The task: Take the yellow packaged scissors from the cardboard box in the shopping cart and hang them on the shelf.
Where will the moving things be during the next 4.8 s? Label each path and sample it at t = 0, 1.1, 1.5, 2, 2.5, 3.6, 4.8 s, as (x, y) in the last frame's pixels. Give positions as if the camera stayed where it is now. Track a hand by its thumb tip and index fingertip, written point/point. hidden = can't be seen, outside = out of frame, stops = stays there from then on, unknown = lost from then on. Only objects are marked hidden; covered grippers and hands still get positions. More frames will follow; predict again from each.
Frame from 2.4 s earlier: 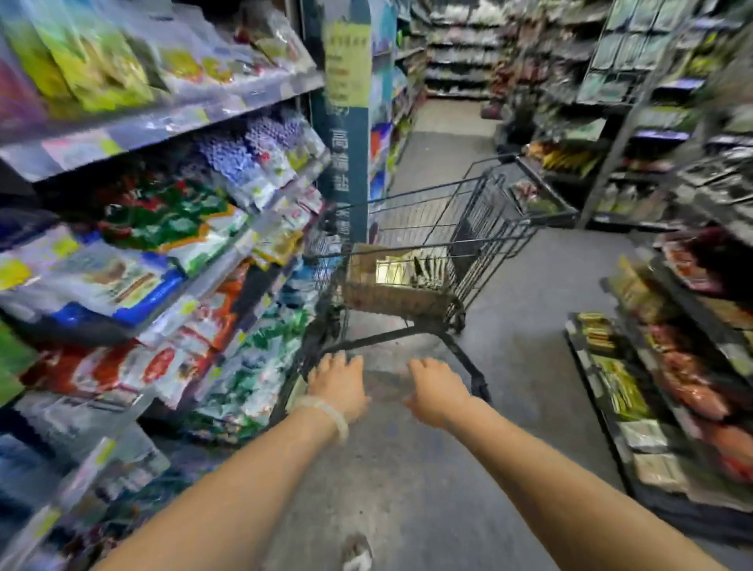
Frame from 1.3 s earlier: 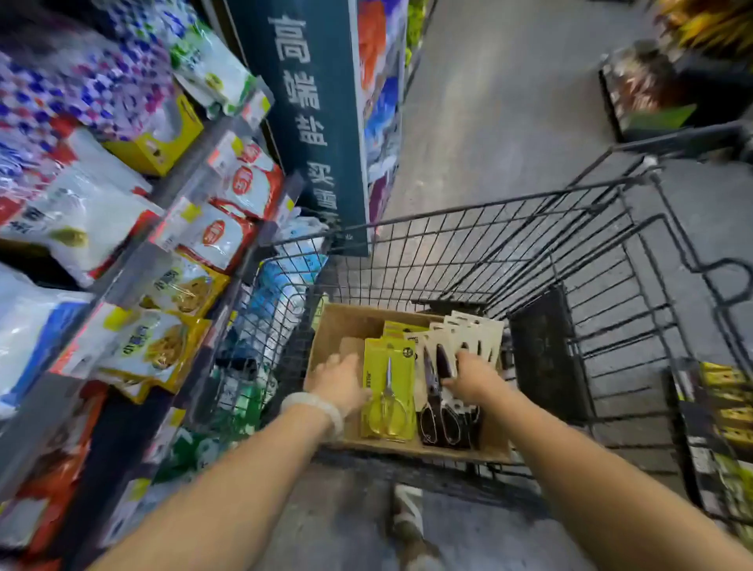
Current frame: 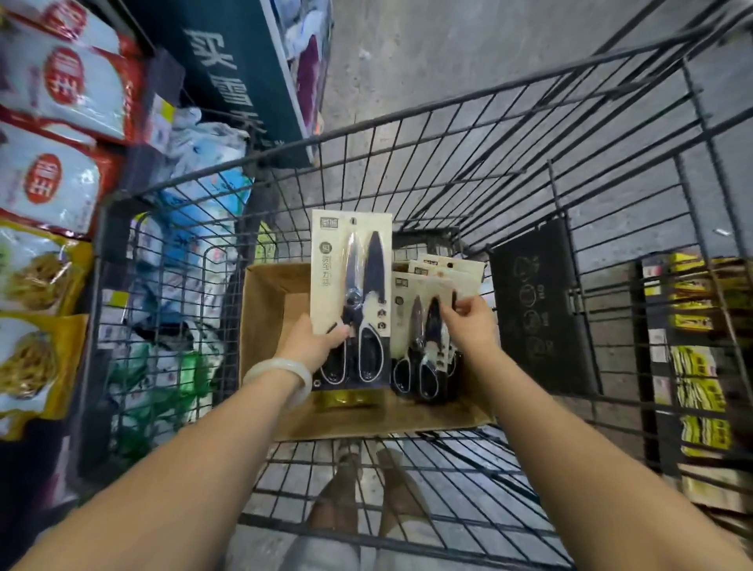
beige packaged black scissors: (351, 300) (56, 454) outside hidden hidden hidden hidden
beige packaged black scissors: (421, 336) outside hidden hidden hidden hidden hidden
left hand: (349, 329)/(341, 326) (131, 427)/(123, 411) outside unknown
right hand: (438, 304)/(450, 306) (270, 334)/(251, 337) outside unknown

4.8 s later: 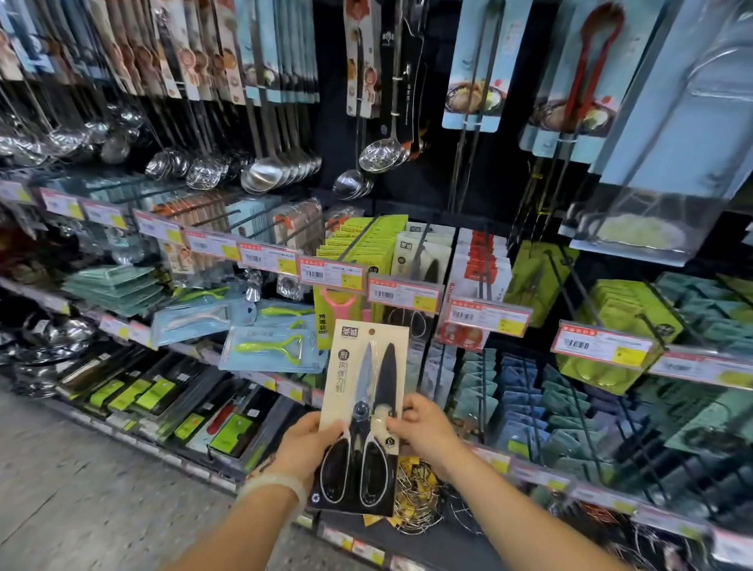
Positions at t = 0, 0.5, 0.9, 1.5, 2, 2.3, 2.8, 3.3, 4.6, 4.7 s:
beige packaged black scissors: (362, 418) (397, 359) (399, 366) (401, 293) stops
left hand: (350, 427)/(345, 420) (363, 368)/(367, 362) (369, 371)/(373, 367) (446, 413)/(427, 371) outside outside unknown
right hand: (384, 422)/(387, 414) (419, 368)/(424, 362) (421, 369)/(426, 363) (470, 418)/(480, 391) outside outside unknown

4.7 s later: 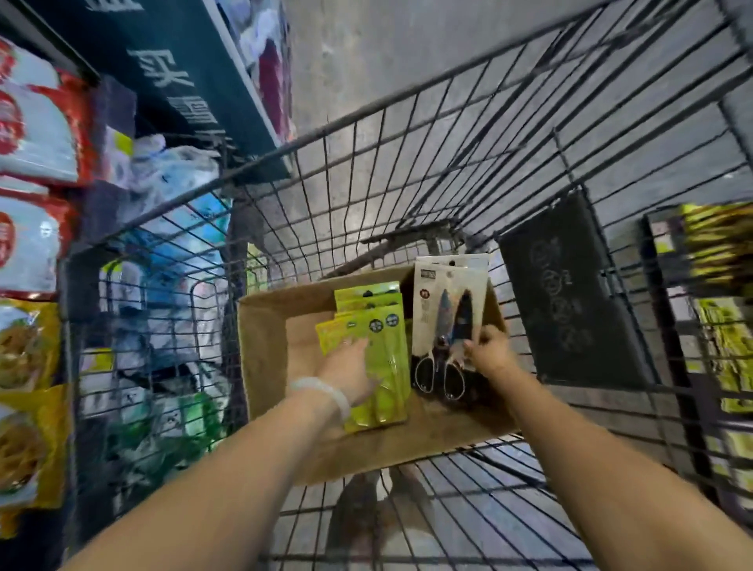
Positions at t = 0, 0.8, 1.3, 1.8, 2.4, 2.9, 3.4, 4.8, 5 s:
beige packaged black scissors: (447, 333) (360, 324) (344, 322) (280, 300) outside hidden hidden hidden hidden
beige packaged black scissors: hidden (443, 316) (426, 331) (393, 319) hidden hidden hidden hidden hidden
left hand: (382, 373)/(364, 336) (358, 355)/(347, 349) (344, 357)/(321, 348) (302, 346)/(273, 342) outside unknown
right hand: (460, 340)/(464, 337) (436, 347)/(472, 343) (440, 355)/(456, 345) (433, 303)/(424, 282) (2, 533)/outside unknown

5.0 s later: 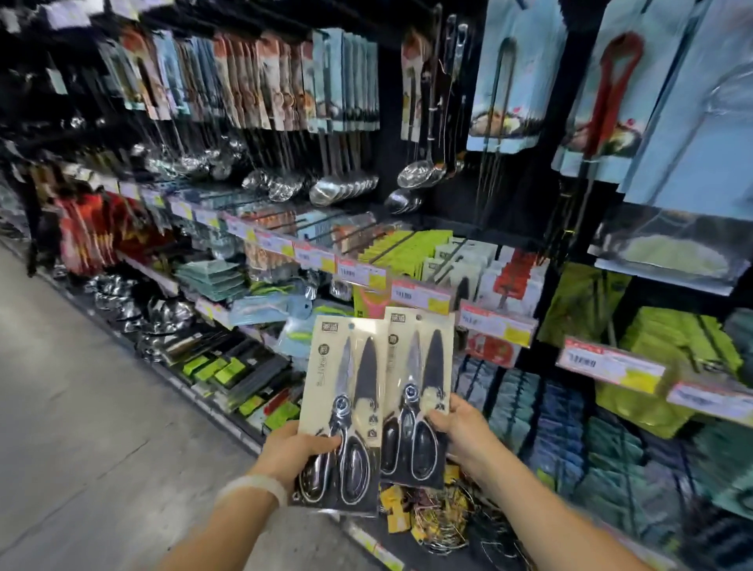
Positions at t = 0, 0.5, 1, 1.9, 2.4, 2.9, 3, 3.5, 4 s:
beige packaged black scissors: (341, 414) (340, 371) (338, 365) (411, 347) (405, 353) (414, 344) (436, 294) (436, 294) hidden
beige packaged black scissors: (415, 397) (417, 361) (427, 350) (438, 272) (438, 272) (438, 272) hidden hidden hidden
left hand: (343, 448)/(332, 433) (340, 405)/(333, 395) (332, 396)/(327, 383) (402, 375)/(394, 366) (395, 384)/(390, 375) (402, 385)/(380, 355) (401, 394)/(379, 356) (545, 517)/(576, 465) outside
right hand: (424, 413)/(419, 405) (430, 385)/(427, 376) (439, 358)/(455, 370) (434, 376)/(438, 368) (428, 383)/(426, 370) (431, 378)/(451, 365) (433, 386)/(458, 371) (578, 539)/(624, 517) unknown

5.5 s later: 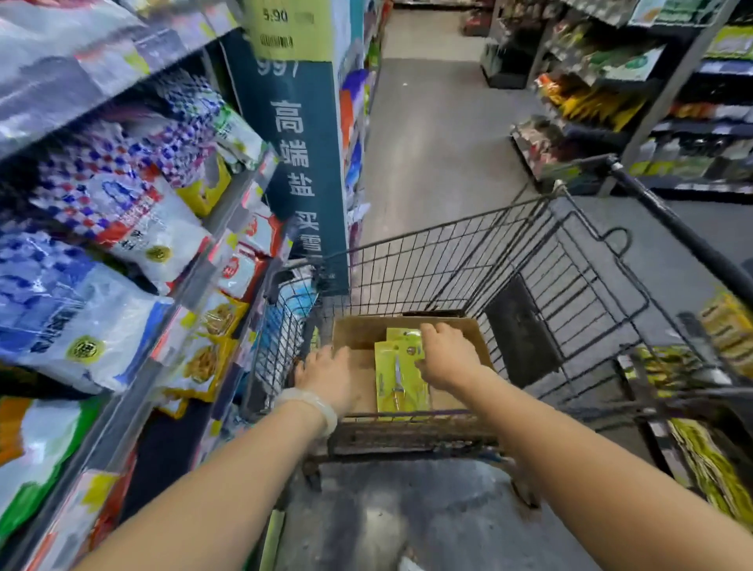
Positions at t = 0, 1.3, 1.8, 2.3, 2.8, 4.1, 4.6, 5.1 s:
yellow packaged scissors: (400, 379) (395, 366) (369, 371) (367, 360) (358, 319) hidden hidden hidden
yellow packaged scissors: hidden (419, 348) (410, 383) (410, 382) (406, 310) hidden hidden hidden
left hand: (361, 390)/(346, 351) (382, 379)/(374, 372) (372, 382)/(344, 384) (370, 371)/(340, 373) (366, 333)/(326, 336) unknown
right hand: (417, 360)/(425, 330) (412, 374)/(412, 368) (406, 382)/(425, 382) (417, 388)/(420, 384) (413, 312)/(411, 313) unknown

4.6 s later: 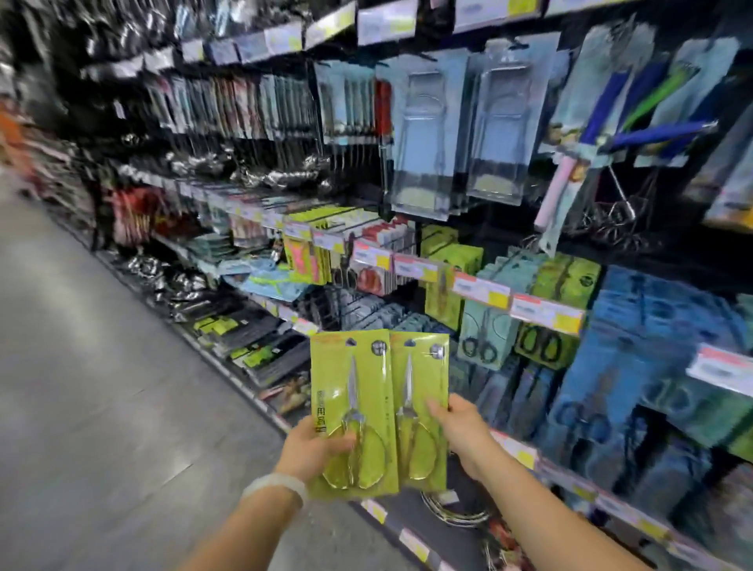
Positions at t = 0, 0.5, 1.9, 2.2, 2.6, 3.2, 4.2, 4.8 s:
yellow packaged scissors: (352, 413) (308, 305) (340, 287) (355, 274) (355, 280) (368, 274) (387, 268) hidden
yellow packaged scissors: (416, 410) (374, 329) (405, 248) (405, 248) (405, 248) (405, 248) (405, 248) hidden
left hand: (358, 444)/(352, 425) (326, 333)/(311, 334) (346, 313)/(348, 316) (363, 294)/(360, 305) (362, 300)/(353, 311) (372, 291)/(372, 304) (487, 413)/(500, 390) outside
right hand: (425, 399)/(420, 401) (385, 320)/(389, 328) (365, 316)/(370, 314) (381, 300)/(384, 298) (380, 304)/(386, 306) (392, 296)/(393, 306) (504, 425)/(534, 423) outside

